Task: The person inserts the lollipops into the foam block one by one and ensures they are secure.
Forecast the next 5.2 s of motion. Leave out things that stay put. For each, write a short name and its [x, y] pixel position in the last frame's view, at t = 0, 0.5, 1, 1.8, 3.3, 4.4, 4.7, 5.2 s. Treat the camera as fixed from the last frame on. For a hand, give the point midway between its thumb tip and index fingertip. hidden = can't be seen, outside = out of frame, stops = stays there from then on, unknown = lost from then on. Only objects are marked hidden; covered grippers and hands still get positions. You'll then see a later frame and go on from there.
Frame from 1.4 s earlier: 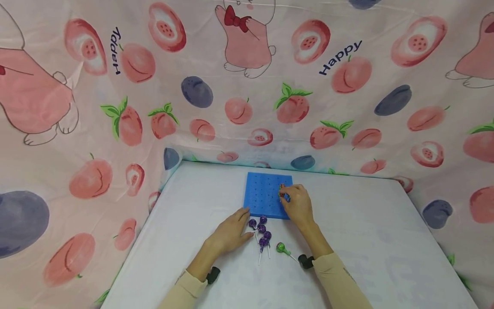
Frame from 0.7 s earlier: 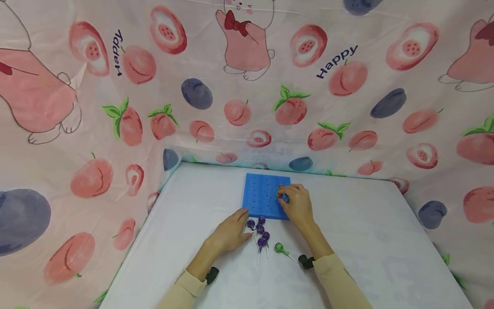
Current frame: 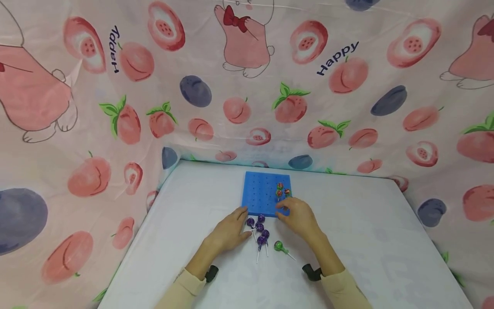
green lollipop: [279, 246] [279, 246] [280, 246] [280, 230] [281, 201] stops
right hand: [277, 212] [273, 234] [274, 243] [276, 232] [281, 202] stops

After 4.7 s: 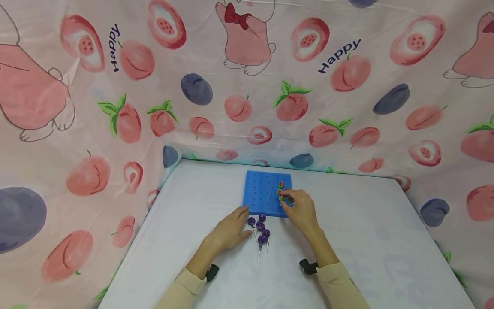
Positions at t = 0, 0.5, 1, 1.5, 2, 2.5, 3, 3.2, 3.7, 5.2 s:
purple lollipop: [261, 227] [261, 227] [261, 227] [261, 227] [261, 227] [261, 227] [261, 227] [261, 227] [263, 224] [252, 183]
right hand: [282, 197] [282, 200] [281, 202] [285, 199] [295, 208] stops

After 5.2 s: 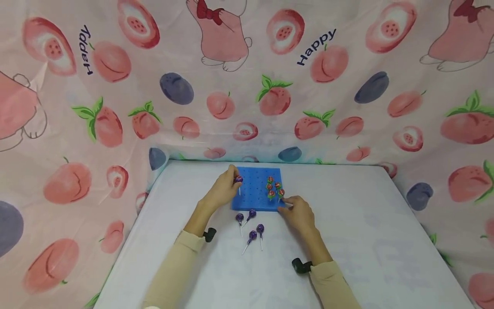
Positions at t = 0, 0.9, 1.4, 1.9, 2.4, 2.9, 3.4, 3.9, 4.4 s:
left hand: [241, 179] [244, 173] [245, 173] [246, 176] [247, 177] [247, 175] [260, 207] [261, 214] [260, 214]

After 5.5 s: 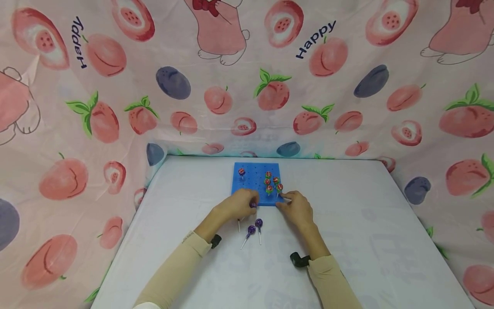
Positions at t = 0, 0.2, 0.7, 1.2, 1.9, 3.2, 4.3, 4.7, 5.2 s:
purple lollipop: [253, 204] [253, 200] [251, 186] [249, 177] [246, 168] [247, 169] stops
left hand: [258, 207] [258, 202] [255, 190] [253, 179] [251, 169] [251, 171] [252, 175] stops

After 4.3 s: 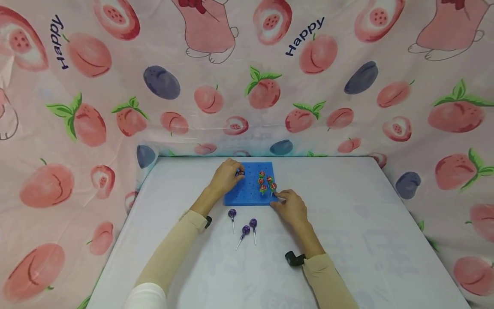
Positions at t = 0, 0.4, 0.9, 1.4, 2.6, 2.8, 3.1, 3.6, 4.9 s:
purple lollipop: [232, 213] [232, 213] [232, 213] [232, 213] [232, 213] [232, 212] [230, 205] [226, 192] [229, 173]
left hand: [245, 173] [244, 173] [245, 174] [238, 202] [236, 215] [236, 215] [236, 207] [230, 193] [233, 173]

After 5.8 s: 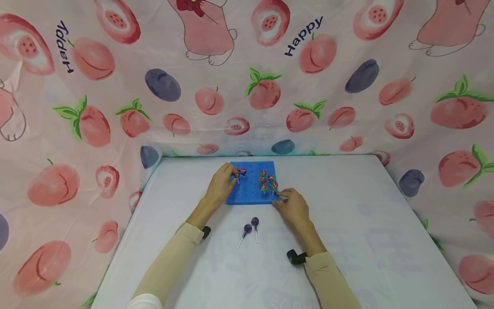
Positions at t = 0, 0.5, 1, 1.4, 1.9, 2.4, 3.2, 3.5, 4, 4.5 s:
purple lollipop: [255, 221] [255, 221] [255, 221] [255, 221] [255, 221] [255, 221] [255, 220] [256, 218] [251, 199] [247, 178]
left hand: [239, 176] [240, 179] [240, 179] [241, 178] [252, 192] [261, 211] [260, 222] [261, 220] [258, 202] [252, 181]

